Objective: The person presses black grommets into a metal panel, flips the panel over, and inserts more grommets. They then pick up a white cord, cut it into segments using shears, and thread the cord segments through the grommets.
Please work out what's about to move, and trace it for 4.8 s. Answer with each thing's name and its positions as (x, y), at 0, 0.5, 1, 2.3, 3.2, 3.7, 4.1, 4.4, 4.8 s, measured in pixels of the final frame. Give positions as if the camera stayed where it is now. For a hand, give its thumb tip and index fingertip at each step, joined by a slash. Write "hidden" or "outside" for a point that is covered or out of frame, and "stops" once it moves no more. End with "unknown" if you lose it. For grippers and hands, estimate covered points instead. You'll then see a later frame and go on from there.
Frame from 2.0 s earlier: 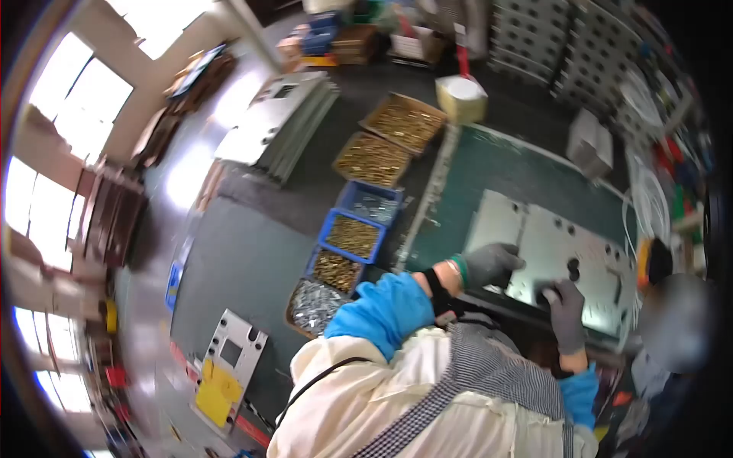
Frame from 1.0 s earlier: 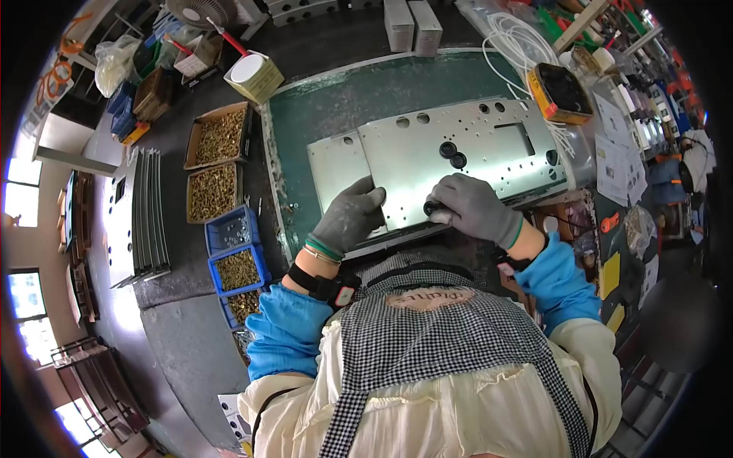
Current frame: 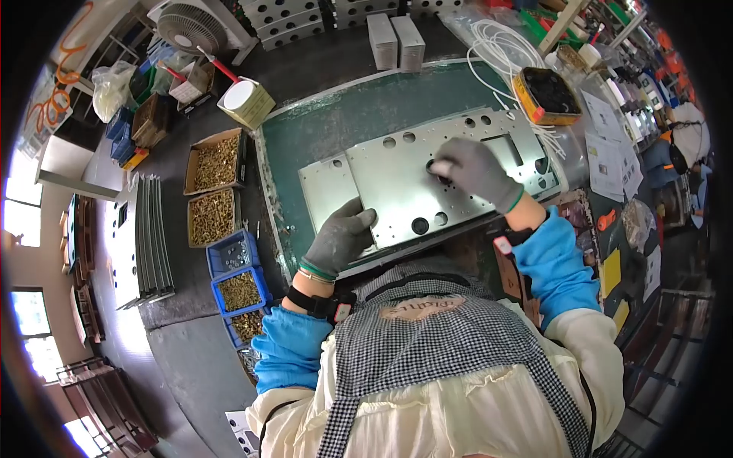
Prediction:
perforated metal panel: (444, 180) (423, 184) (442, 178) (446, 172) (443, 187) (448, 178) (437, 179) stops
black rubber grommet: (442, 175) (410, 136) stops
black rubber grommet: (432, 166) (432, 166) (432, 166) (432, 166) (432, 166) (473, 120) stops
left hand: (372, 209)/(383, 200) (375, 216)/(382, 203) (378, 213)/(383, 207) (369, 211)/(364, 200) (374, 209)/(374, 200) (385, 205)/(381, 201) (378, 209)/(375, 207) stops
right hand: (432, 179)/(434, 172) (412, 134)/(412, 131) (412, 132)/(419, 131) (412, 141)/(408, 133) (415, 143)/(415, 138) (472, 125)/(467, 120) (471, 121)/(476, 120) (472, 127)/(474, 118) (477, 126)/(472, 119)

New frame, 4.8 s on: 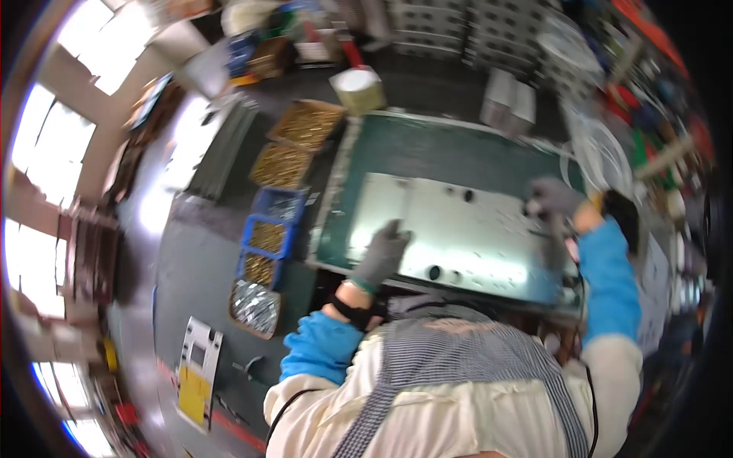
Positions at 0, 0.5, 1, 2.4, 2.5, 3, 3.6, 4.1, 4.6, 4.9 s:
right hand: (531, 213)/(532, 205) (536, 205)/(537, 197) (602, 217)/(605, 208) (512, 222)/(506, 213) (541, 210)/(538, 201) (547, 211)/(546, 202) (547, 213)/(549, 211) (542, 225)/(547, 208) (545, 215)/(549, 206) (533, 220)/(533, 207)

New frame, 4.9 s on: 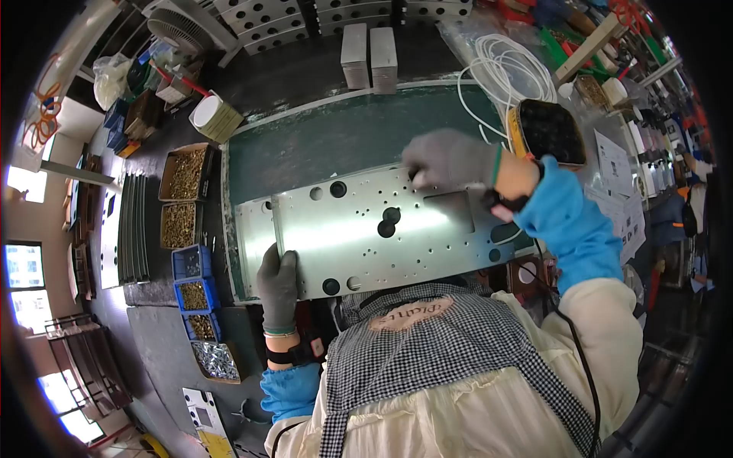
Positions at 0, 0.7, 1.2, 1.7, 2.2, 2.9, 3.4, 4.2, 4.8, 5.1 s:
perforated metal panel: (372, 232) (383, 228) (377, 230) (373, 231) (376, 229) (385, 229) (378, 226) (389, 219) stops
black rubber grommet: (392, 215) (478, 165) (479, 164) (480, 157) (479, 162) (471, 166) (466, 157) stops
black rubber grommet: (386, 229) (386, 229) (386, 229) (386, 229) (386, 229) (409, 225) (397, 216) (551, 150) hidden hidden
right hand: (422, 187)/(417, 170) (486, 160)/(484, 158) (474, 167)/(477, 162) (485, 168)/(482, 157) (476, 163)/(477, 157) (500, 229)/(492, 220) (487, 209)/(489, 193) (544, 151)/(542, 146) (506, 169)/(505, 164) (515, 184)/(514, 176)

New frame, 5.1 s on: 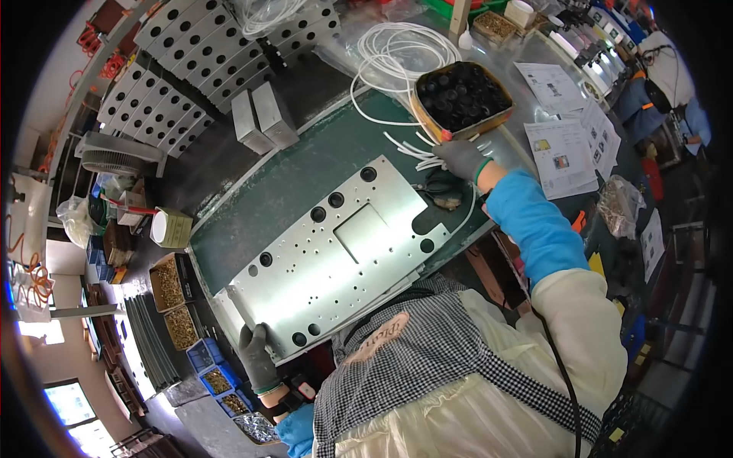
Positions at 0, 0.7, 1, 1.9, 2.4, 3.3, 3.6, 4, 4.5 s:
perforated metal panel: (324, 261) (327, 259) (333, 252) (335, 254) (337, 252) (357, 240) (360, 251) stops
black rubber grommet: (299, 339) (299, 339) (303, 336) (308, 333) (311, 332) (333, 317) stops
black rubber grommet: (266, 259) (266, 259) (269, 250) (276, 249) (278, 249) (303, 228) (301, 230) stops
black rubber grommet: (318, 214) (318, 214) (328, 202) (333, 206) (335, 204) (356, 190) (343, 206) hidden hidden
black rubber grommet: (336, 199) (336, 199) (346, 188) (351, 191) (353, 189) (382, 168) (377, 173) stops
black rubber grommet: (368, 174) (368, 174) (380, 163) (382, 169) (386, 164) (413, 146) (408, 151) stops
orange tin of grommets: (462, 101) (462, 101) (462, 101) (490, 107) stops
white cord segment: (472, 206) (472, 206) (472, 206) (472, 206) (469, 188) (449, 198) (417, 195) (403, 160) (374, 157)
white cord segment: (410, 149) (416, 117) (399, 112) (357, 157) stops
left hand: (259, 327)/(264, 321) (261, 328)/(263, 319) (261, 325)/(265, 316) (267, 319)/(267, 307) (269, 321)/(268, 306) (277, 302)/(274, 304) (294, 273)/(293, 239) (407, 201)/(404, 204) (386, 197)/(388, 204)
right hand: (447, 164)/(443, 156) (450, 140)/(449, 131) (431, 134)/(432, 127) (507, 136)/(507, 129) (451, 151)/(451, 144) (442, 197)/(434, 196) (431, 168)/(422, 166) (408, 154)/(397, 152) (396, 223)/(393, 208)

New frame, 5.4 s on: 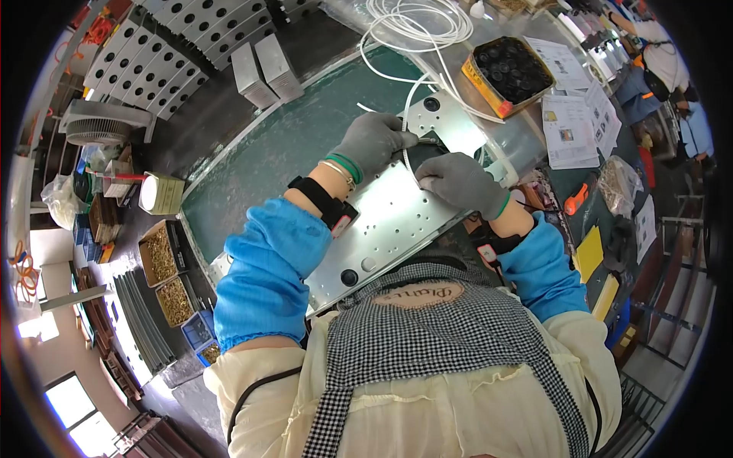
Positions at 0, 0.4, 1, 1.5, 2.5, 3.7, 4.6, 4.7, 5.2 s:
black rubber grommet: (431, 104) (431, 104) (431, 104) (431, 104) (431, 104) (452, 105) (454, 115) stops
white cord segment: (405, 126) (406, 124) (408, 123) (409, 125) (408, 119) (418, 132) (419, 141) stops
left hand: (415, 140)/(408, 139) (416, 138)/(408, 139) (412, 143)/(404, 131) (412, 145)/(402, 136) (406, 146)/(397, 127) (392, 140)/(395, 123) (393, 150)/(394, 130) (393, 151)/(394, 131) (401, 157)/(396, 133)
right hand: (424, 183)/(420, 179) (423, 180)/(420, 179) (419, 181)/(420, 179) (424, 189)/(423, 185) (412, 192)/(406, 164) (421, 183)/(425, 169) (421, 177)/(423, 179) (419, 178)/(426, 182) (430, 174)/(435, 167)

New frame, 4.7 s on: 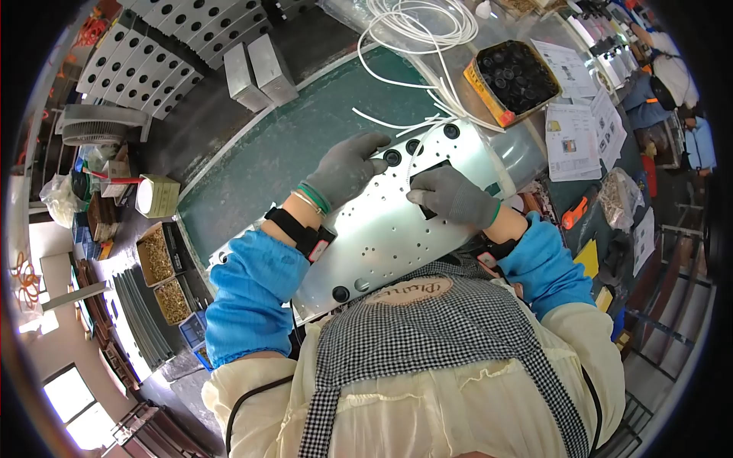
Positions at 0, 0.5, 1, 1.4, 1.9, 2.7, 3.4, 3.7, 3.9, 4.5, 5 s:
perforated metal panel: (376, 223) (374, 222) (376, 227) (375, 231) (375, 231) (374, 231) (370, 235) (368, 234) (368, 235) (367, 235) (377, 222)
black rubber grommet: (340, 294) (342, 294) (342, 293) (341, 292) (340, 292) (338, 292) (329, 291) (326, 291) (325, 291) (322, 290) (338, 280)
black rubber grommet: hidden hidden hidden hidden hidden (315, 196) (312, 194) (312, 194) (311, 194) (309, 193) (320, 182)
white cord segment: (413, 155) (413, 153) (417, 161) (425, 176) (426, 177) (415, 175) (413, 179) (412, 181) (424, 183) (459, 189) (467, 163)
left hand: (385, 166)/(387, 144) (393, 173)/(389, 145) (413, 189)/(388, 152) (413, 190)/(388, 146) (413, 191)/(388, 145) (404, 184)/(387, 145) (405, 185)/(388, 152) (406, 189)/(388, 155) (405, 191)/(390, 150) (401, 190)/(390, 148) (414, 180)/(393, 137)
right hand: (411, 197)/(418, 199) (421, 194)/(428, 186) (442, 158)/(428, 149) (456, 195)/(443, 178) (460, 196)/(446, 181) (434, 179)/(436, 171) (421, 181)/(404, 144) (417, 185)/(404, 145) (418, 184)/(406, 146) (434, 182)/(413, 142) (437, 156)/(428, 127)

